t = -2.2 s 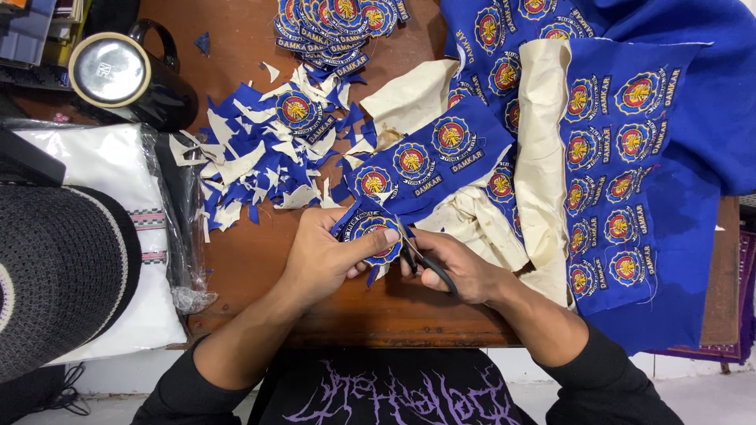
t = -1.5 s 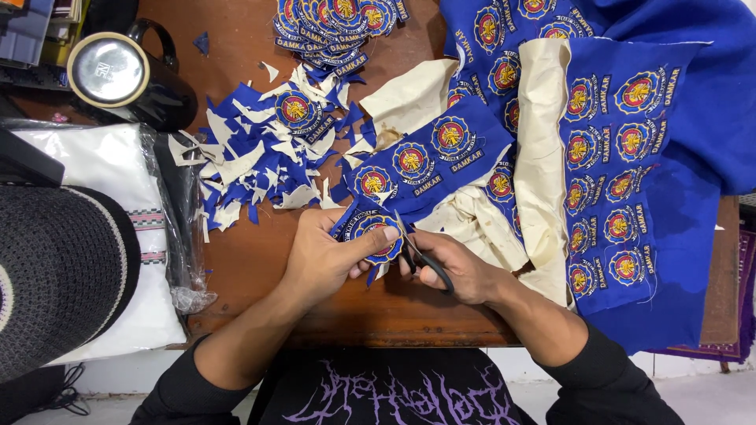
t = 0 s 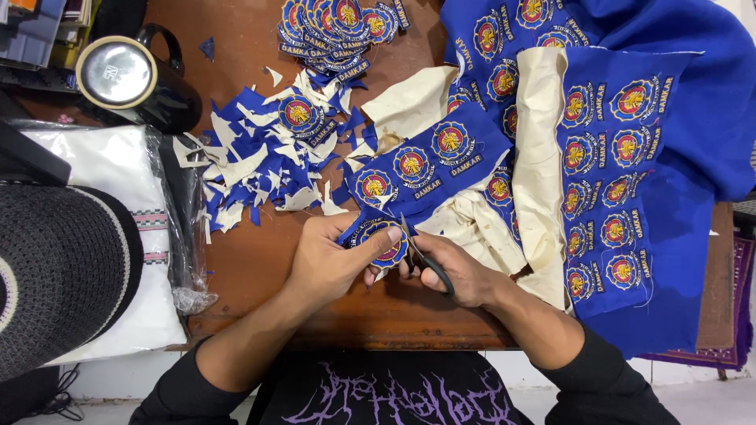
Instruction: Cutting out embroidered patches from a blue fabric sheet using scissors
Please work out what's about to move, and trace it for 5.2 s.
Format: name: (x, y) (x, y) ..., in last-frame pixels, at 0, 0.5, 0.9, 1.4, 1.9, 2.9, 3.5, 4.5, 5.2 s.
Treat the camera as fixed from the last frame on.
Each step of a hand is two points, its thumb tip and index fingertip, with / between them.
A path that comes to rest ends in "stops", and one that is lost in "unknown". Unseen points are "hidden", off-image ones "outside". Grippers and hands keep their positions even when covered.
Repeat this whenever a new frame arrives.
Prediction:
right hand: (426, 277)/(405, 272) (421, 276)/(401, 271) (428, 278)/(402, 269) (427, 277)/(403, 269) (422, 276)/(401, 270) (429, 278)/(401, 266) (423, 275)/(399, 265) (417, 269)/(393, 262) (420, 266)/(403, 267)

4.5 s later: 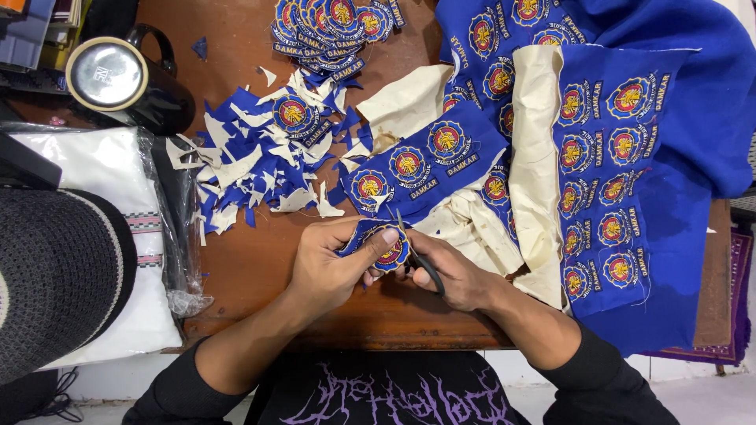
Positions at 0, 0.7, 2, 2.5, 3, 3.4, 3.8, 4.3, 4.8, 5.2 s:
blue embroidered patch: (378, 242) (374, 231) (365, 212) (370, 218) (372, 221) (370, 223) (369, 220) (370, 219) (373, 214) (377, 215)
left hand: (391, 233)/(389, 257) (388, 232)/(384, 235) (384, 224)/(380, 240) (396, 228)/(389, 254) (395, 233)/(390, 257) (398, 234)/(392, 257) (391, 232)/(385, 255) stops
right hand: (411, 272)/(388, 264) (414, 268)/(398, 269) (407, 264)/(398, 269) (418, 278)/(388, 261) (418, 278)/(387, 259) (413, 279)/(383, 260) (416, 275)/(393, 261) (421, 280)/(397, 270) (420, 279)/(393, 272) (428, 276)/(392, 260)

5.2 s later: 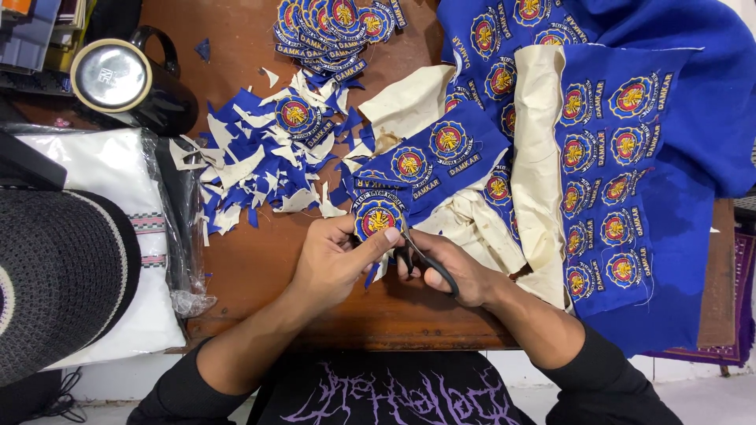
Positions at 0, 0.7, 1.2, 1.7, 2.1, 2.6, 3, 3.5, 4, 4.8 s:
blue embroidered patch: (379, 215) (380, 215) (377, 213) (378, 218) (378, 220) (373, 220) (373, 220) (374, 221) (369, 224) (375, 230)
left hand: (398, 231)/(385, 250) (400, 229)/(388, 248) (398, 230)/(386, 246) (402, 234)/(389, 251) (402, 234)/(389, 251) (398, 232)/(388, 255) (401, 230)/(390, 256) (400, 231)/(391, 260) (386, 229)/(378, 254) (410, 232)/(395, 267)
right hand: (430, 276)/(394, 260) (433, 278)/(396, 260) (428, 277)/(398, 267) (431, 280)/(399, 266) (428, 278)/(397, 266) (422, 277)/(389, 264) (421, 275)/(388, 268) (417, 271)/(389, 265) (417, 277)/(398, 279) (424, 276)/(398, 275)

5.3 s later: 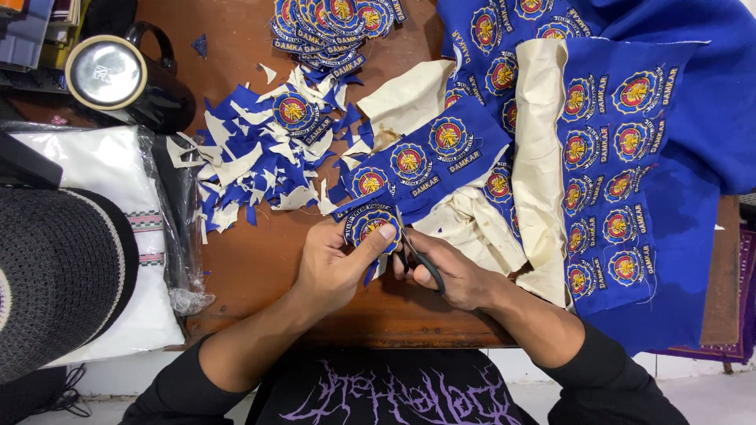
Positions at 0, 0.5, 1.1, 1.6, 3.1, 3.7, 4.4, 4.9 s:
left hand: (408, 222)/(395, 262) (406, 233)/(401, 248) (404, 231)/(399, 253) (406, 232)/(401, 255) (394, 220)/(388, 252) (390, 229)/(395, 239) (389, 226)/(392, 239) (388, 222)/(385, 249)

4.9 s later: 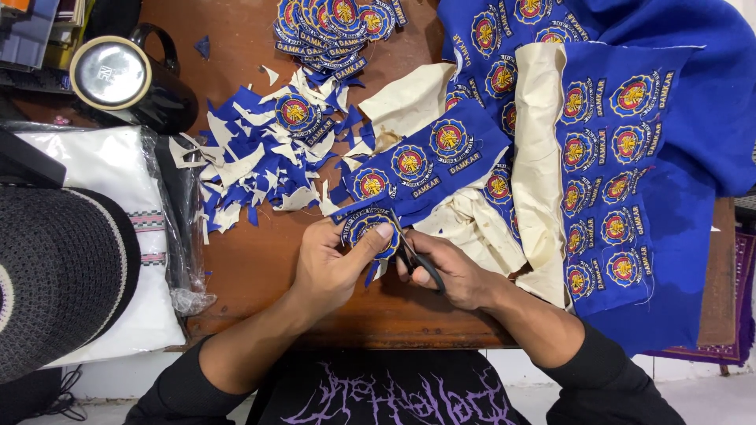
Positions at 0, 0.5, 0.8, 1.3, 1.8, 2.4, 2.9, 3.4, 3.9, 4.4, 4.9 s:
left hand: (390, 222)/(387, 248) (382, 222)/(382, 231) (384, 223)/(385, 234) (382, 222)/(382, 228) (382, 220)/(382, 226) (383, 228)/(383, 238) (392, 229)/(392, 235) (391, 231)/(392, 227) (390, 228)/(391, 228) (387, 230)/(388, 234) (396, 234)/(391, 252)
right hand: (414, 270)/(404, 274) (414, 265)/(405, 274) (417, 269)/(402, 273) (415, 268)/(405, 273) (416, 270)/(405, 274) (418, 276)/(403, 273) (428, 279)/(403, 273) (429, 283)/(404, 275) (425, 282)/(406, 276) (428, 279)/(406, 275) (434, 281)/(404, 272)

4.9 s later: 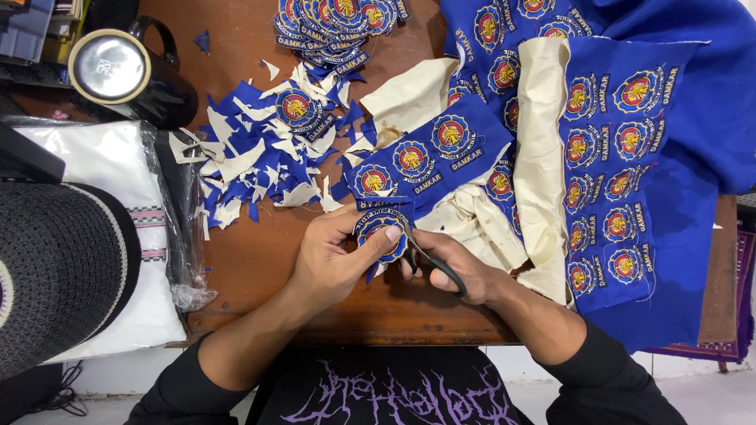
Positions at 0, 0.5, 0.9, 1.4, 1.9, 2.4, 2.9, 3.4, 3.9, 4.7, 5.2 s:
left hand: (398, 230)/(393, 249) (398, 227)/(388, 254) (399, 230)/(397, 245) (404, 234)/(406, 230) (403, 237)/(405, 227) (403, 238)/(406, 230) (403, 234)/(406, 226) (400, 234)/(403, 226) (398, 229)/(401, 231) (388, 223)/(383, 247) (396, 221)/(388, 248)
right hand: (436, 278)/(405, 269) (433, 278)/(407, 273) (434, 276)/(405, 273) (438, 278)/(400, 266) (439, 280)/(393, 262) (433, 275)/(392, 257) (431, 274)/(392, 254) (426, 269)/(391, 253) (423, 267)/(398, 262) (421, 264)/(401, 269) (426, 272)/(397, 267)

